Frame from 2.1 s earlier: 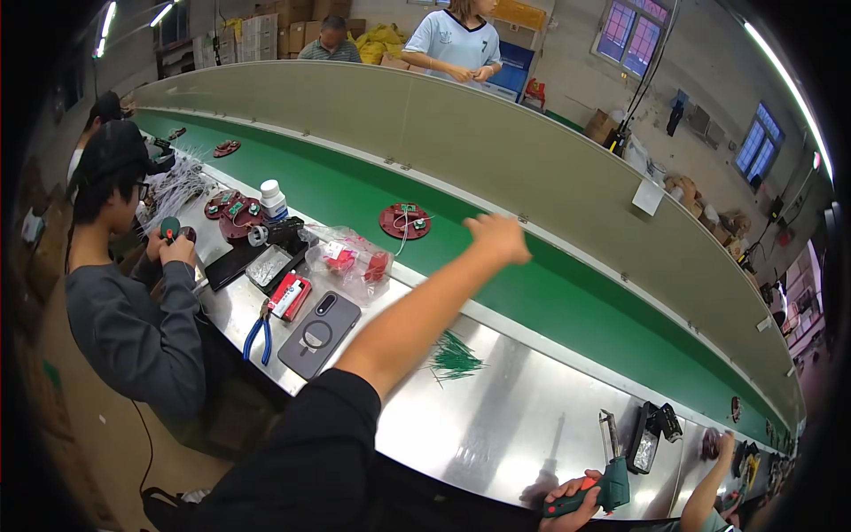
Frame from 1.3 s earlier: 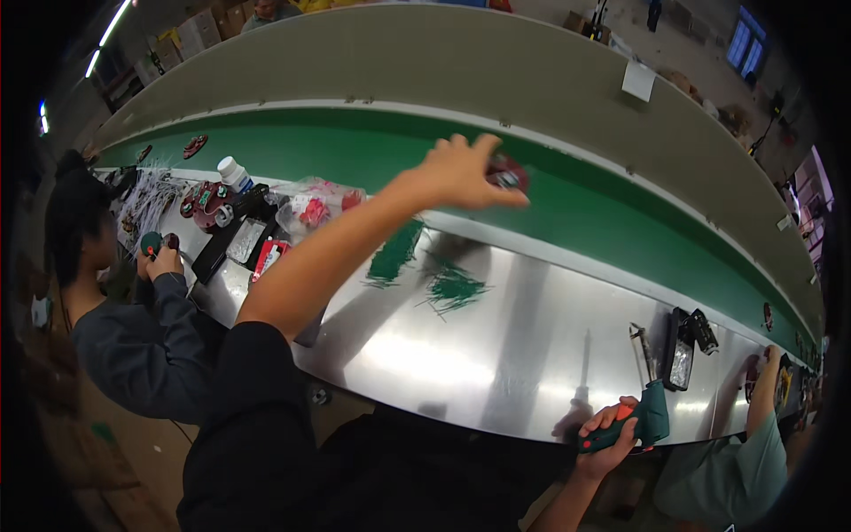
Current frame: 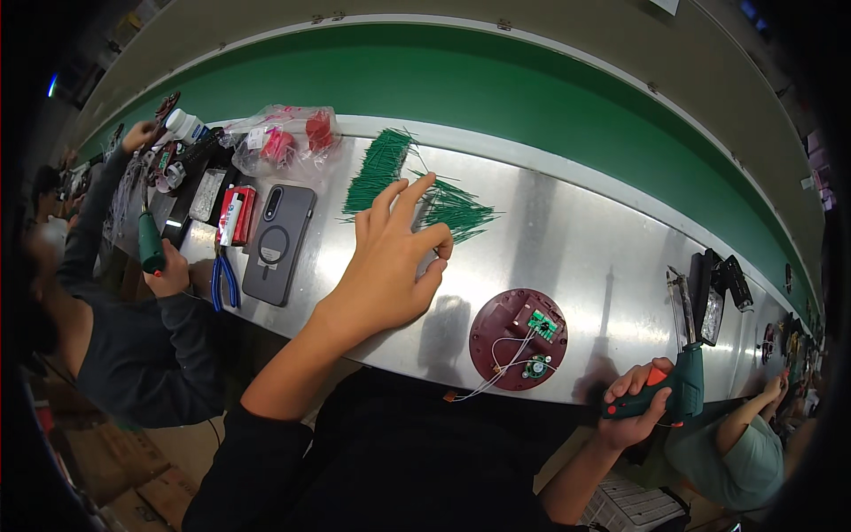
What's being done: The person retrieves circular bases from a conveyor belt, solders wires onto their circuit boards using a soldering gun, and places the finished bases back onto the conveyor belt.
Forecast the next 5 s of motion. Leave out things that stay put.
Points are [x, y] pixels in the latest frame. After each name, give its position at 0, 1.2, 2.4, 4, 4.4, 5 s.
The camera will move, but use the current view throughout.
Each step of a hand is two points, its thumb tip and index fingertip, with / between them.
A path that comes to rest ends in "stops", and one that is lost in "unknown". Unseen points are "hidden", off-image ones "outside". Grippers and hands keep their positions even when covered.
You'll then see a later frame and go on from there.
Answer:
green soldering gun: [685, 379] [617, 428] [600, 439] [603, 437] [616, 439] [611, 436]
maroon circular base with circuit board: [517, 339] [530, 341] [538, 343] stops
left hand: [434, 262]/[440, 255] [536, 327]/[546, 303] [537, 331]/[552, 313] stops
right hand: [670, 390]/[657, 360] [605, 449]/[578, 418] [589, 455]/[571, 439] [592, 452]/[567, 439] [605, 458]/[573, 434] [601, 453]/[570, 440]

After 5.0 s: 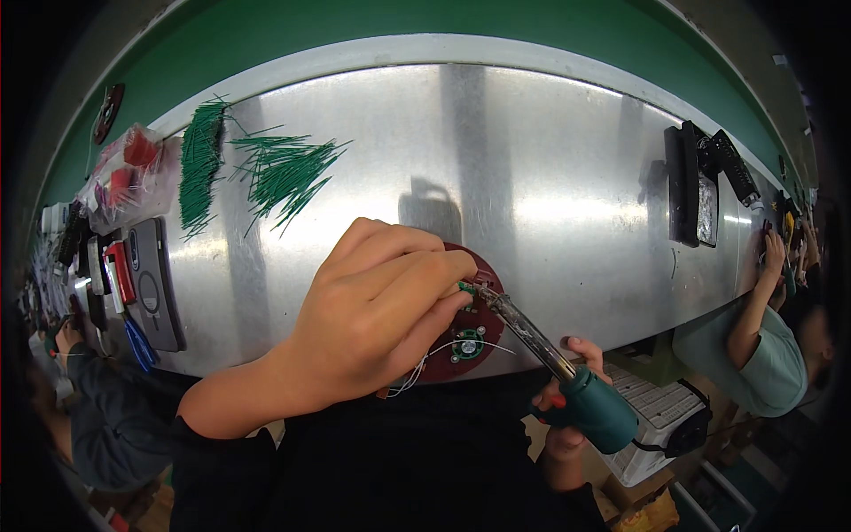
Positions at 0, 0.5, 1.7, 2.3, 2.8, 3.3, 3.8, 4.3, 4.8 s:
green soldering gun: [593, 402] [588, 401] [658, 345] [658, 345] [663, 358] [661, 381] [645, 401] [609, 411] [601, 407]
maroon circular base with circuit board: [461, 315] [467, 315] [531, 300] [558, 318] [507, 337] [484, 333] [485, 339] [483, 333] [482, 333]
left hand: [449, 298]/[465, 269] [454, 297]/[467, 271] [433, 303]/[452, 274] [445, 274]/[435, 264] [477, 308]/[472, 298] [483, 314]/[480, 305] [479, 325]/[473, 316] [471, 317]/[463, 313] [472, 316]/[461, 313]
right hand: [578, 438]/[544, 403] [574, 439]/[546, 401] [648, 401]/[598, 319] [649, 391]/[602, 317] [650, 414]/[609, 335] [646, 426]/[616, 361] [626, 441]/[601, 373] [598, 445]/[561, 409] [587, 442]/[559, 410]

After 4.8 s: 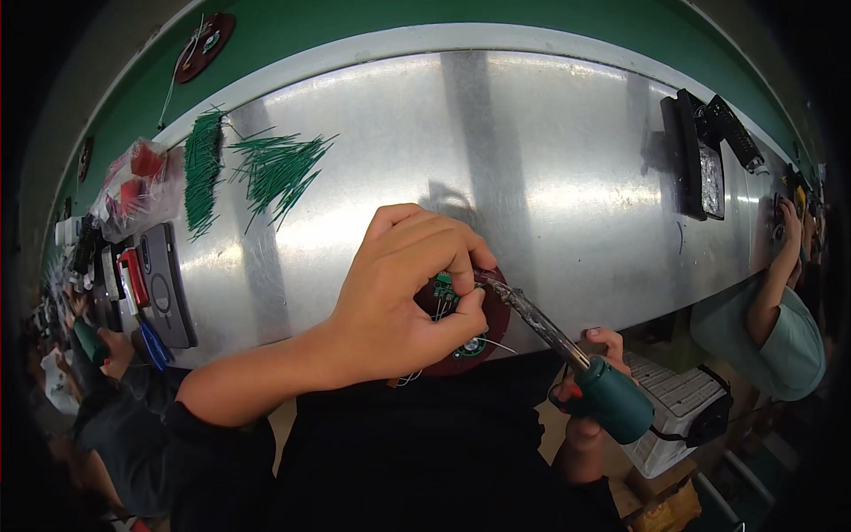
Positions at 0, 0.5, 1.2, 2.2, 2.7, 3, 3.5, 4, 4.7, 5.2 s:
green soldering gun: [609, 392] [616, 392] [673, 324] [660, 303] [661, 253] [667, 250] [672, 285] [672, 285] [670, 296] [668, 296]
maroon circular base with circuit board: [455, 306] [435, 303] [500, 410] outside stops
maroon circular base with circuit board: [205, 48] [205, 48] [205, 48] outside [369, 32] [441, 273] [473, 250] stops
left hand: [467, 299]/[452, 294] [466, 297]/[451, 293] [458, 293]/[453, 289] outside [406, 92]/outside [455, 312]/[467, 209] [376, 160]/[352, 135] [301, 155]/[297, 152] [279, 125]/[264, 119] outside
right hand: [593, 429]/[567, 396] [603, 433]/[569, 384] [663, 373]/[621, 299] [650, 336]/[616, 283] [646, 303]/[622, 254] [661, 296]/[624, 262] [665, 304]/[634, 273] [665, 305]/[633, 272] [662, 320]/[629, 282] [661, 324]/[625, 282]

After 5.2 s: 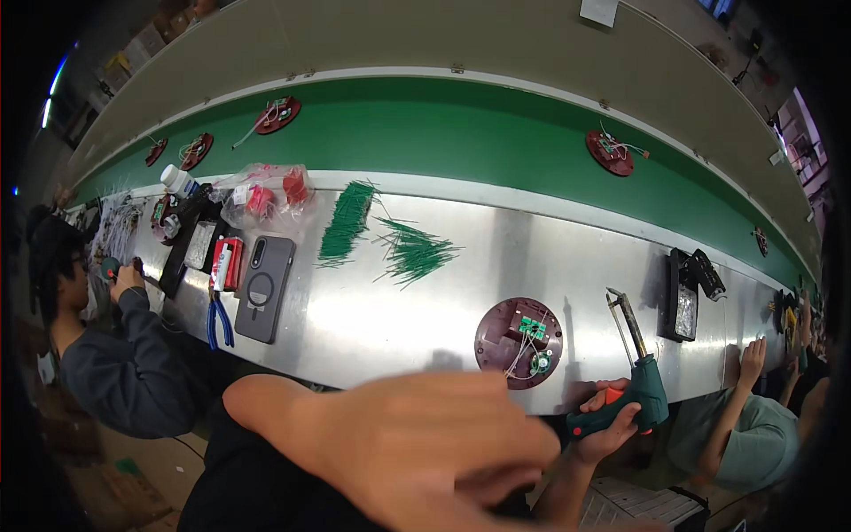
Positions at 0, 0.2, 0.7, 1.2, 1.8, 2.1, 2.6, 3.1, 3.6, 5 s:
green soldering gun: [646, 388] [647, 390] [646, 393] [627, 411] [618, 424] [621, 424] [607, 423] [604, 424] [652, 414] [658, 398]
short green wire: hidden hidden [544, 298] [540, 328] [542, 328] [539, 332] [539, 327] [539, 327] [540, 325] hidden
left hand: [520, 468]/[544, 450] outside/[634, 512] [543, 305]/[550, 290] [531, 331]/[540, 318] [529, 326]/[549, 310] [527, 329]/[550, 301] [526, 329]/[556, 291] [530, 328]/[556, 286] [529, 330]/[555, 293] [533, 343]/[527, 336]
right hand: [640, 406]/[616, 384] [640, 408]/[616, 385] [639, 415]/[615, 388] [608, 436]/[596, 394] [603, 448]/[591, 404] [608, 447]/[598, 396] [591, 441]/[568, 423] [581, 438]/[567, 429] [643, 439]/[618, 401] [654, 424]/[624, 390]

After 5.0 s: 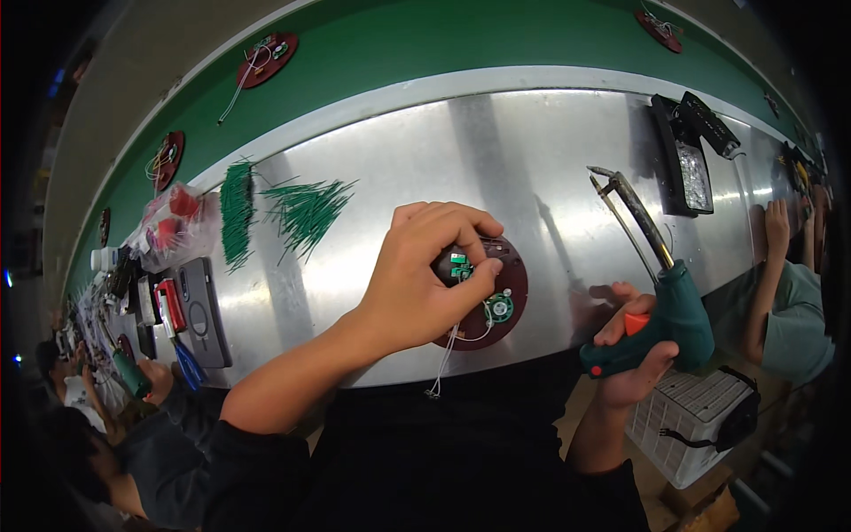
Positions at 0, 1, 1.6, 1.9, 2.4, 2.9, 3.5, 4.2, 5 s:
green soldering gun: [681, 311] [619, 355] [681, 304] [681, 299] [678, 296] [674, 292] [668, 295] [662, 303] [681, 287]
maroon circular base with circuit board: [475, 285] [492, 276] [492, 280] [484, 282] [436, 366] [474, 416] [406, 179] outside [174, 30]
maroon circular base with circuit board: [267, 60] [267, 60] [267, 60] [267, 60] [267, 60] [267, 60] [267, 60] [267, 60] [455, 287]
left hand: [489, 271]/[475, 267] [485, 270]/[473, 268] [487, 271]/[470, 266] [485, 270]/[469, 263] [493, 282]/[477, 268] [468, 327]/[464, 265] [407, 228]/[420, 125] [449, 26]/outside [474, 333]/[462, 235]
right hand: [679, 353]/[634, 299] [605, 385]/[577, 361] [682, 344]/[634, 289] [683, 337]/[636, 287] [680, 328]/[642, 284] [672, 322]/[641, 281] [660, 324]/[632, 282] [655, 334]/[625, 288] [678, 312]/[645, 278]

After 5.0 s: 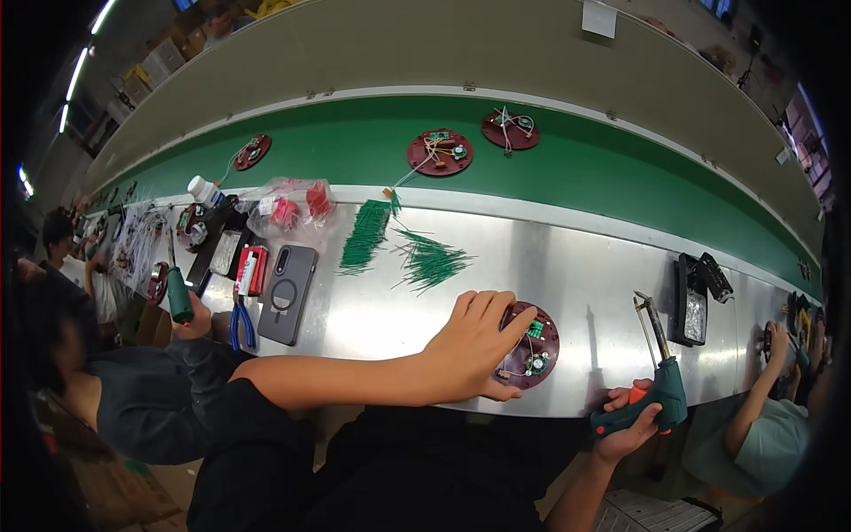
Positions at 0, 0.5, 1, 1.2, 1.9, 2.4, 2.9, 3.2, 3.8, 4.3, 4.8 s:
green soldering gun: [668, 390] [669, 388] [670, 387] [669, 388] [667, 388] [665, 390] [609, 423] [599, 427] [595, 425] [623, 418] [632, 410]
short green wire: hidden hidden hidden hidden hidden [505, 300] [529, 327] stops
left hand: [514, 390]/[533, 316] [444, 272]/[437, 259] [436, 260]/[433, 257] [432, 260]/[430, 257] [434, 255]/[431, 246] [501, 303]/[495, 297] [521, 335]/[520, 329] [520, 338]/[519, 333] [517, 338]/[516, 334] [516, 338]/[516, 335] [522, 337]/[525, 325]
right hand: [662, 406]/[641, 383] [665, 404]/[644, 382] [665, 404]/[644, 382] [664, 404]/[642, 382] [660, 402]/[643, 382] [657, 405]/[638, 383] [591, 442]/[584, 407] [574, 439]/[570, 416] [570, 436]/[567, 419] [601, 440]/[591, 406] [614, 432]/[601, 400]

